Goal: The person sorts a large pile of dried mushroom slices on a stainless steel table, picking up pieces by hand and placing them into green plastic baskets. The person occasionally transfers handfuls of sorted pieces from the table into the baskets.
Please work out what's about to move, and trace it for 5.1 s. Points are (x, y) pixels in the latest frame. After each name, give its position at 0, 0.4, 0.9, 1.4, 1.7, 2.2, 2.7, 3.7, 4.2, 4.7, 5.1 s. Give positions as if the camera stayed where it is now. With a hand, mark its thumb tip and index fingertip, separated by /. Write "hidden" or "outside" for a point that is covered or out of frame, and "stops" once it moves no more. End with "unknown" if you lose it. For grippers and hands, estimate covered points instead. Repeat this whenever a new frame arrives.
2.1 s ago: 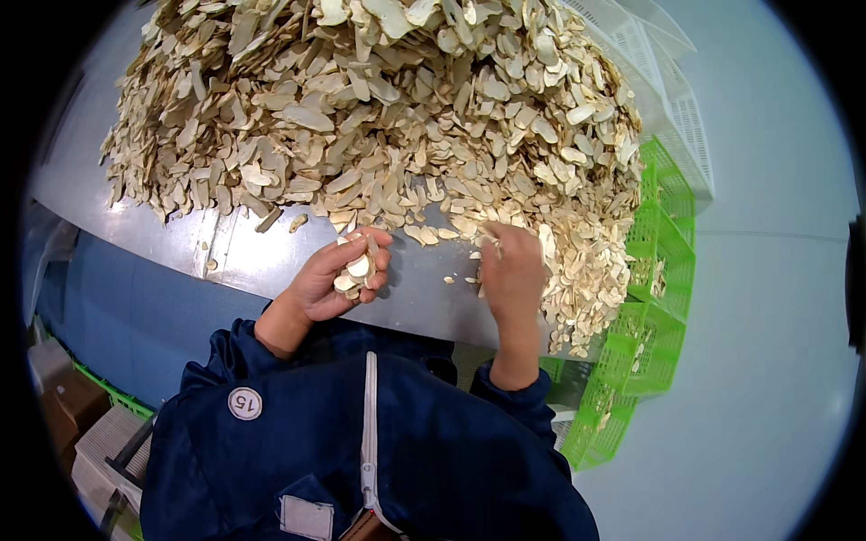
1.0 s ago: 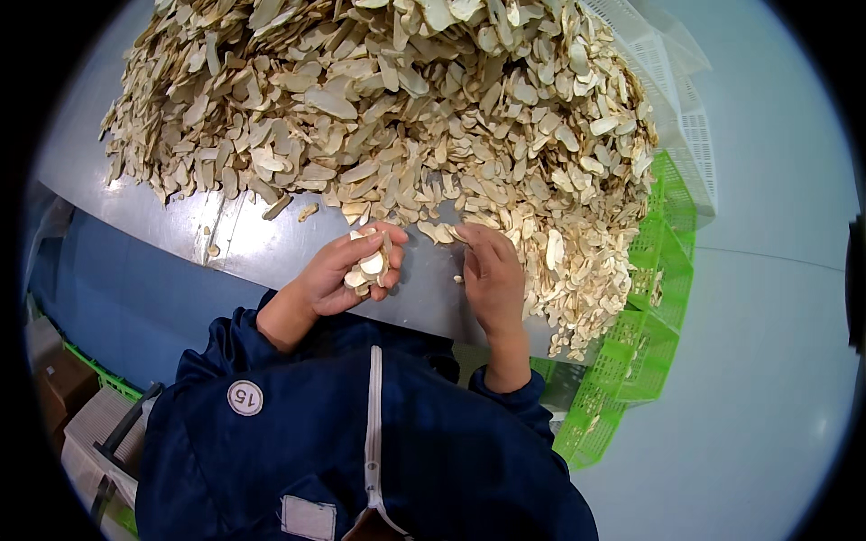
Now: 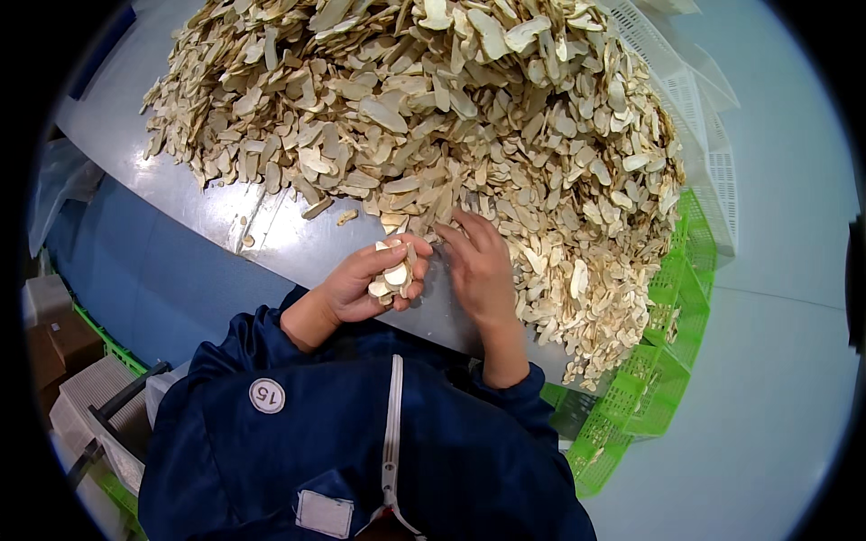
handful of dried mushroom slices: (392, 275) (394, 275) (394, 274) (395, 275) (397, 277) (398, 276) (397, 271) (376, 283) (365, 294) (367, 299) (360, 292)
left hand: (402, 243)/(426, 250) (404, 243)/(429, 251) (404, 243)/(428, 250) (406, 244)/(430, 251) (409, 246)/(432, 254) (408, 245)/(433, 253) (397, 234)/(429, 242) (381, 248)/(397, 259) (361, 256)/(391, 260) (363, 261)/(396, 264) (365, 256)/(388, 259)
right hand: (459, 252)/(448, 230) (504, 250)/(505, 237) (475, 252)/(484, 242) (448, 221)/(461, 201) (481, 243)/(488, 221) (487, 232)/(494, 226) (455, 220)/(467, 204) (429, 246)/(429, 226) (430, 258)/(437, 241) (429, 276)/(432, 257) (473, 243)/(482, 231)

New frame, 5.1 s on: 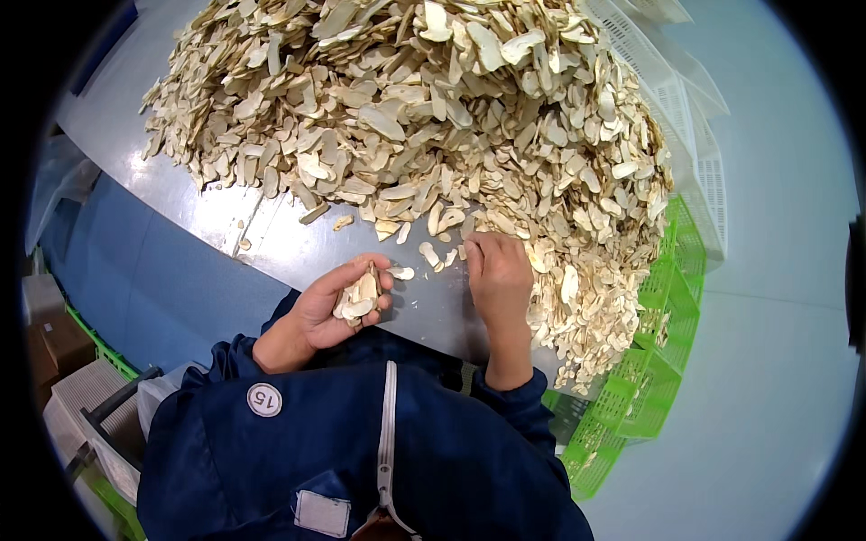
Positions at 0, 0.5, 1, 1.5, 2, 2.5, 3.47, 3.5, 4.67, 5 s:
handful of dried mushroom slices: (357, 296) (360, 295) (361, 291) (405, 283) (383, 269) (387, 271) (377, 261) (375, 262) (362, 264) (366, 265)
left hand: (362, 261)/(385, 264) (365, 261)/(389, 263) (366, 253)/(387, 259) (414, 248)/(436, 258) (381, 233)/(410, 238) (389, 241)/(413, 241) (375, 229)/(406, 230) (375, 228)/(405, 230) (353, 230)/(386, 229) (361, 229)/(392, 231)
right hand: (467, 250)/(476, 238) (458, 245)/(464, 232) (445, 225)/(452, 218) (659, 322)/(652, 307) (463, 289)/(467, 265) (484, 239)/(491, 222) (529, 335)/(526, 325) (533, 337)/(530, 326) (480, 288)/(472, 270) (445, 233)/(449, 226)

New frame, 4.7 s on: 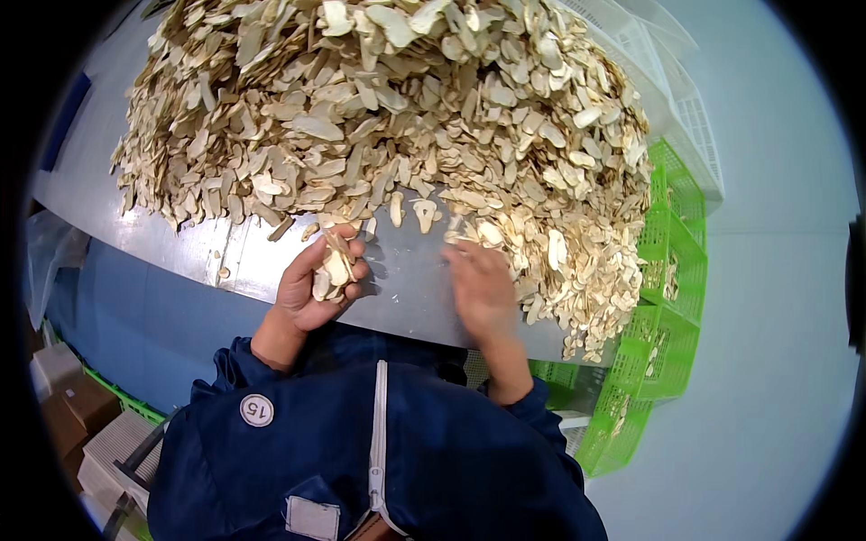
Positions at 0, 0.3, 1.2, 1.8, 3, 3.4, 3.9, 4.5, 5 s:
handful of dried mushroom slices: (334, 268) (337, 269) (338, 272) (351, 276) (366, 268) (357, 274) (340, 283) stops
triangular mushroom slice with a hole: (425, 214) (425, 214) (425, 214) (425, 214) (425, 214) (425, 214) (425, 214) (439, 252) (439, 259)
left hand: (319, 237)/(351, 229) (325, 234)/(357, 229) (327, 238)/(357, 232) (343, 244)/(371, 238) (344, 223)/(394, 219) (346, 237)/(377, 229) (331, 245)/(359, 238) stops
right hand: (462, 270)/(449, 253) (413, 220)/(416, 213) (444, 252)/(450, 243) (466, 239)/(467, 219) (454, 237)/(453, 213) (501, 262)/(501, 249) (440, 213)/(436, 195) (451, 241)/(443, 221) (447, 233)/(449, 212)

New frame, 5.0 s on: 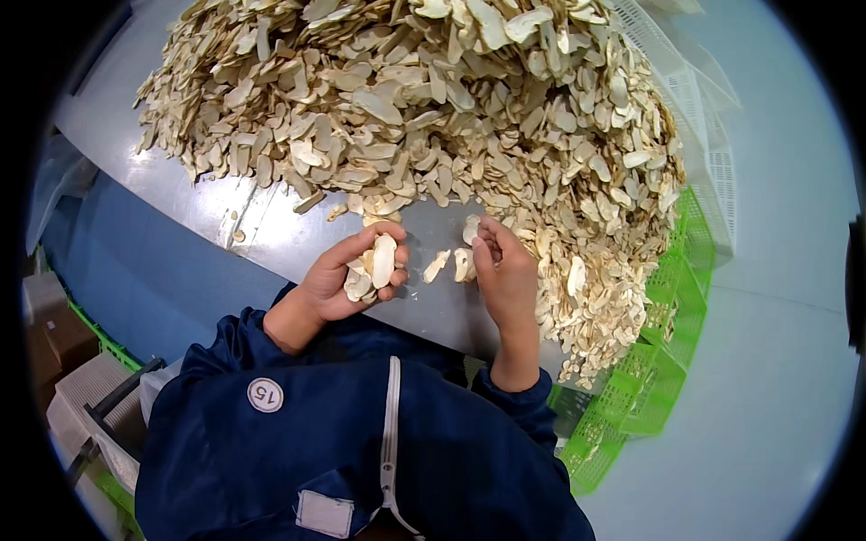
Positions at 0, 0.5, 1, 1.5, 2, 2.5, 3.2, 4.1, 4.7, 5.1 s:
handful of dried mushroom slices: (371, 268) (370, 269) (372, 270) (373, 268) (372, 267) (372, 268) (368, 264) (383, 244) (411, 276) (449, 279)
left hand: (367, 230)/(399, 231) (367, 229)/(399, 232) (368, 228)/(400, 233) (369, 227)/(401, 231) (370, 228)/(404, 230) (369, 227)/(402, 229) (361, 225)/(394, 227) (388, 205)/(418, 210) (425, 237)/(451, 251) (463, 237)/(491, 257)
right hand: (478, 241)/(484, 221) (486, 242)/(490, 229) (452, 232)/(456, 224) (454, 235)/(457, 225) (446, 279)/(447, 265) (454, 284)/(454, 269) (537, 250)/(519, 229) (538, 432)/(536, 425) (586, 461)/(589, 459) (564, 393)/(567, 364)

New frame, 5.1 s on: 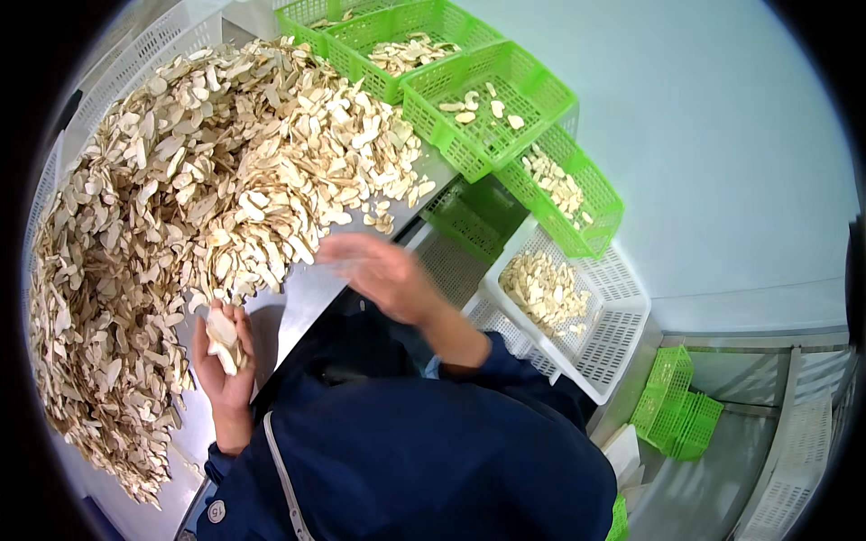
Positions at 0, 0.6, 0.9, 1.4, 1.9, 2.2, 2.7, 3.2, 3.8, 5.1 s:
handful of dried mushroom slices: (225, 341) (221, 299) (240, 288) (475, 252) hidden hidden hidden hidden hidden hidden
small bunch of dried mushroom slices: hidden hidden hidden hidden hidden hidden hidden hidden (208, 356) (212, 384)
left hand: (196, 322)/(212, 301) (171, 309)/(182, 268) (153, 330)/(157, 293) (154, 330)/(162, 300) (164, 362)/(186, 367) (198, 366)/(212, 373) (210, 367)/(226, 373) (206, 370)/(217, 367) (199, 371)/(212, 350) (199, 369)/(202, 357)
right hand: (349, 264)/(331, 242) (230, 256)/(201, 262) (242, 242)/(213, 243) (499, 229)/(482, 209) (401, 250)/(399, 233) (251, 252)/(240, 234) (205, 345)/(188, 344) (218, 320)/(204, 318) (204, 337)/(200, 329) (207, 300)/(199, 290)

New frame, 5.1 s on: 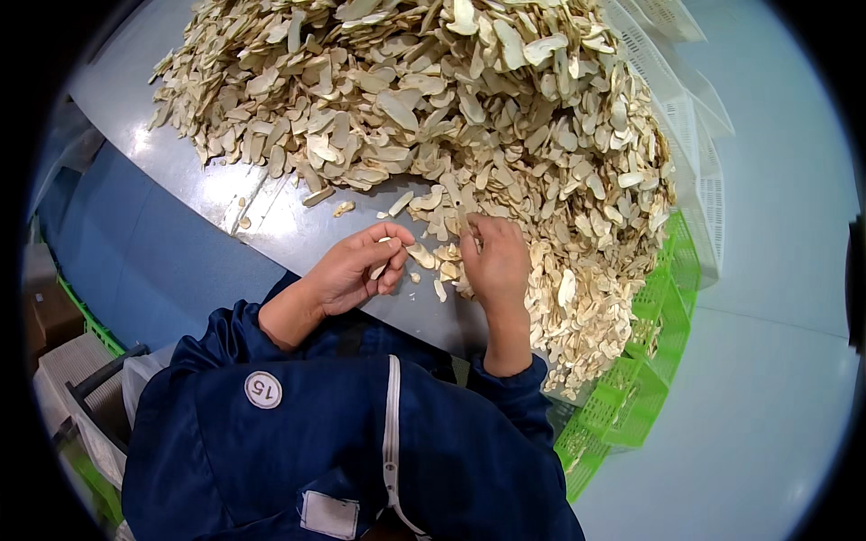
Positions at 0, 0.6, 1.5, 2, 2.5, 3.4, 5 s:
small bunch of dried mushroom slices: (380, 260) (381, 270) (387, 265) (373, 258) (383, 251) (409, 255) (386, 270)
left hand: (396, 240)/(410, 242) (398, 237)/(419, 240) (385, 217)/(431, 234) (378, 215)/(413, 231) (376, 200)/(413, 208) (430, 231)/(443, 238) (406, 243)/(422, 254)
right hand: (465, 233)/(473, 220) (493, 251)/(502, 260) (471, 254)/(473, 240) (517, 258)/(521, 250) (377, 283)/(394, 255) (537, 335)/(533, 323) (550, 271)/(559, 262)

